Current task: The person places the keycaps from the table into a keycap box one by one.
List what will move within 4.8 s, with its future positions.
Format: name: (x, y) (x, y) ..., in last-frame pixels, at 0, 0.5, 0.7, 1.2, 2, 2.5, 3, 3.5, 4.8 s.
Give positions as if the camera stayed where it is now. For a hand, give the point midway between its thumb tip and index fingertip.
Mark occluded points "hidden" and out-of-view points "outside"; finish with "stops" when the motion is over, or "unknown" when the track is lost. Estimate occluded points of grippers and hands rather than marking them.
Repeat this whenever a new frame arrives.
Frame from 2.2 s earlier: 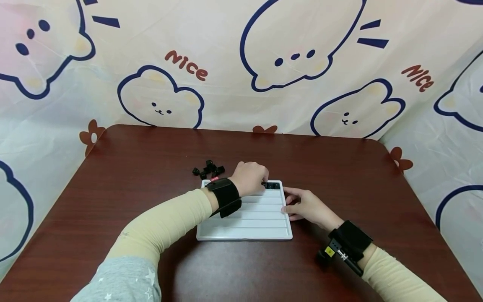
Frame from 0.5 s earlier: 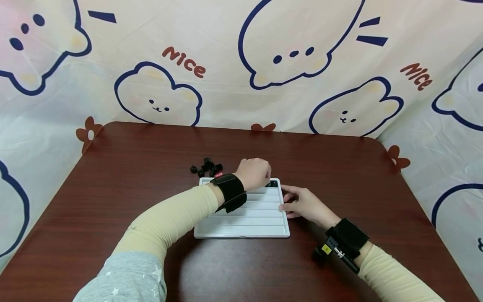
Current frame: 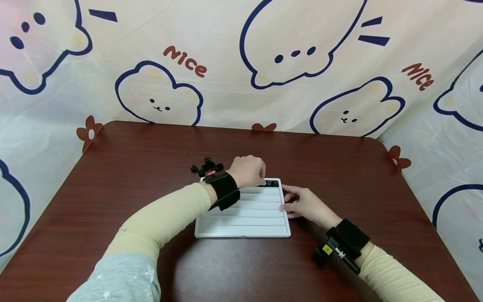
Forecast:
left hand: (271, 182) (270, 184) (270, 184) (270, 184) (253, 172) (225, 168) (205, 171) (205, 171) (203, 165)

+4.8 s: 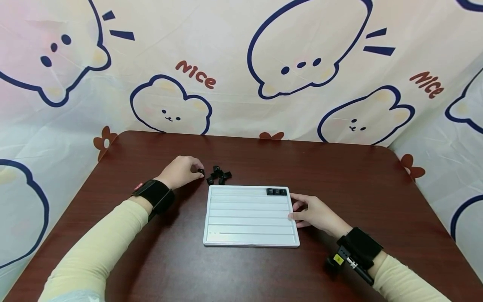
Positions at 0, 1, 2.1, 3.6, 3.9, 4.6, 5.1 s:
black keycap: (202, 172) (218, 171) (244, 178) (261, 186) (262, 187) stops
left hand: (211, 173) (228, 173) (254, 180) (271, 189) stops

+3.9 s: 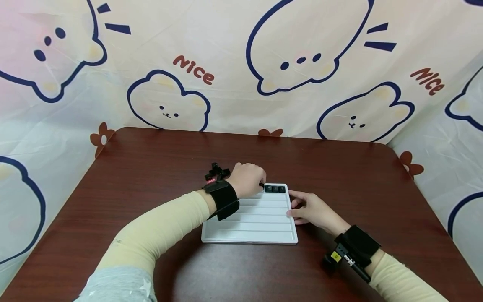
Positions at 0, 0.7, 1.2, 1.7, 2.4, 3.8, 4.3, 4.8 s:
left hand: (271, 189) (271, 190) (270, 190) (270, 189) (270, 189) (261, 178) (238, 167) (225, 165)

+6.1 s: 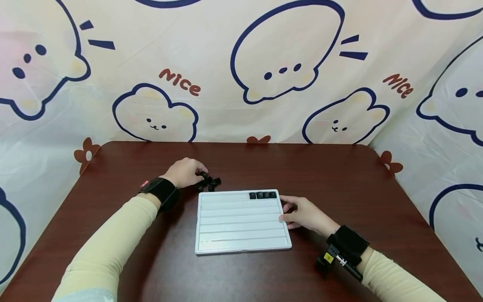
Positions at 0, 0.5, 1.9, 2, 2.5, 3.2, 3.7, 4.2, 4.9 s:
black keycap: (204, 174) (203, 172) (233, 183) (236, 183) (244, 189) (246, 192) stops
left hand: (213, 176) (212, 174) (243, 186) (246, 186) (254, 192) stops

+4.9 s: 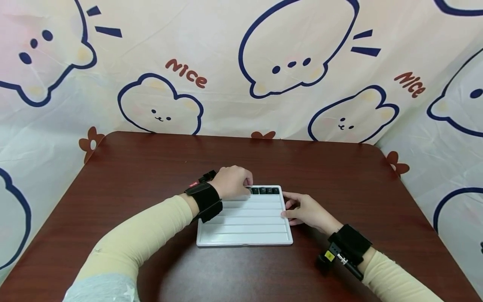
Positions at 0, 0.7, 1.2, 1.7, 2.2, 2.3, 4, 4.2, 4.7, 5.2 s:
black keycap: hidden (211, 172) (211, 172) (211, 172) (212, 173) (212, 173) (214, 174) (216, 173) (226, 172) (237, 181)
left hand: (259, 190) (217, 192) (210, 206) stops
right hand: (288, 204) (288, 204) (288, 202) (259, 168) (223, 174) (222, 174) (223, 175) (224, 175) (232, 177) (242, 185)

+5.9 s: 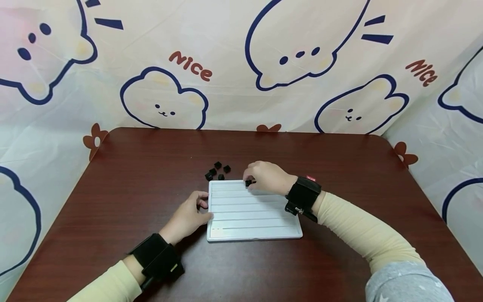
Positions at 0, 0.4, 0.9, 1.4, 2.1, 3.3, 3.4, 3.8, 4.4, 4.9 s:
right hand: (256, 188) (256, 188) (256, 188) (256, 188) (256, 187) (259, 175) (258, 174) (253, 173) (236, 170) (231, 170)

